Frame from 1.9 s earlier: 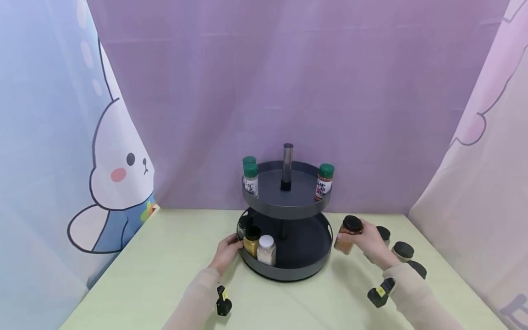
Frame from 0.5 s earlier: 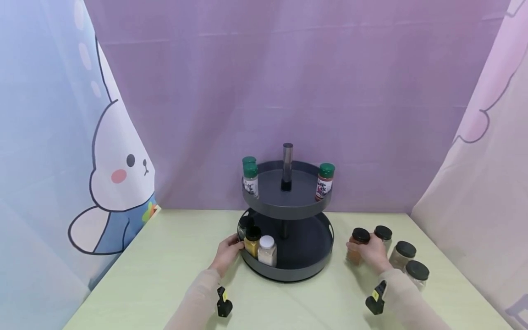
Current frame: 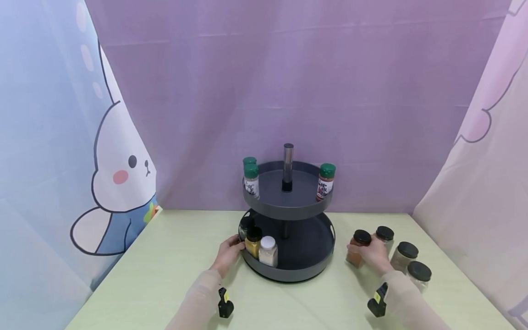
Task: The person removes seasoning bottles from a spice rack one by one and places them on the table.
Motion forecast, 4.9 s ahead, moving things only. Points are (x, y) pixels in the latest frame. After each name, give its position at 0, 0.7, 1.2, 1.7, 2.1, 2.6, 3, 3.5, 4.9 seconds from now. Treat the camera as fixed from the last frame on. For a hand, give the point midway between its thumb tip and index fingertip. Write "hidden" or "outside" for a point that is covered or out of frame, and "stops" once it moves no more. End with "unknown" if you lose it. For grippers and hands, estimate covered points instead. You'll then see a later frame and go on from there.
left hand: (240, 239) (241, 239) (239, 239) (236, 240) (239, 246) (240, 249) (233, 235) (241, 224) (247, 226)
right hand: (353, 245) (355, 246) (361, 230) (336, 234) (327, 239) (330, 244) stops

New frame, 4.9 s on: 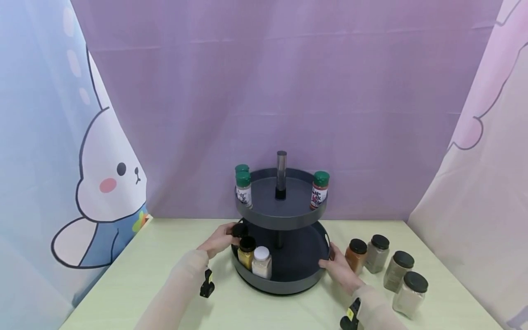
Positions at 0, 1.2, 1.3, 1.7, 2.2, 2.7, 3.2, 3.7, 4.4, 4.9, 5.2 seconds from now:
black-lidded jar of green herbs: (239, 237) (221, 228) (215, 232) (195, 242) (187, 250) stops
left hand: (240, 235) (220, 218) (214, 222) (195, 233) (185, 240) (183, 240) (184, 240) (185, 230) (222, 229) (242, 237) (249, 242)

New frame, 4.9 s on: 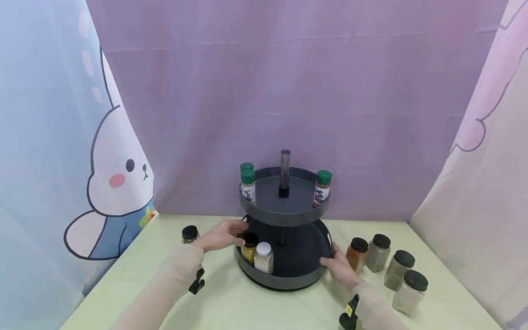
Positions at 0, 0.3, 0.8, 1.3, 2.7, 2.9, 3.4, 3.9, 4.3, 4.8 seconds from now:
black-lidded jar of yellow spice: (248, 248) (248, 248) (249, 248) (248, 248) (248, 243) (247, 241) (237, 236) (212, 244) (194, 254) (180, 260)
left hand: (245, 233) (252, 238) (255, 242) (254, 247) (252, 242) (251, 237) (240, 227) (215, 239) (197, 248) (183, 252)

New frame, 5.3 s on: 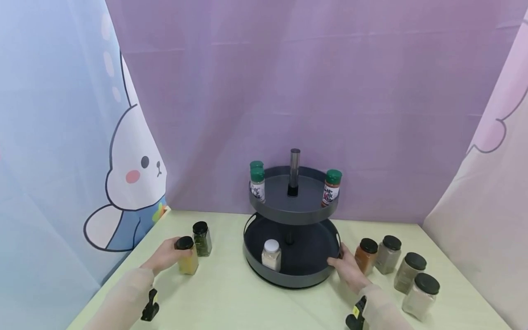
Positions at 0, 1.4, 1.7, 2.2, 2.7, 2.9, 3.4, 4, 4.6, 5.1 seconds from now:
white-capped jar of white seasoning: (271, 255) (271, 255) (271, 255) (271, 255) (271, 255) (272, 255) (273, 255) (272, 255) (269, 246) (253, 243)
left hand: (188, 247) (188, 235) (202, 228) (242, 235) (270, 248) (275, 252) (276, 256) (276, 255) (273, 243) (257, 238)

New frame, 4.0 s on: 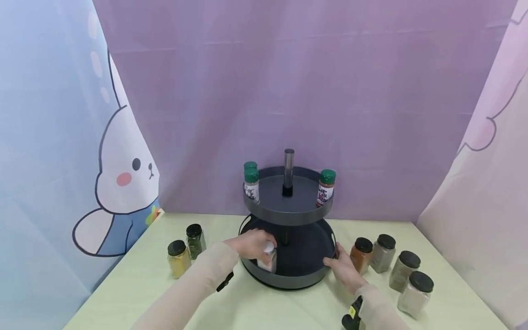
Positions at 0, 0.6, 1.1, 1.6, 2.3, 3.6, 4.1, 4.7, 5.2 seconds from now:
white-capped jar of white seasoning: (267, 257) (264, 248) (247, 245) (225, 250) (213, 257) (210, 259) (209, 260) stops
left hand: (271, 257) (268, 244) (252, 239) (228, 245) (216, 253) (214, 254) (215, 253) (232, 211) (251, 190)

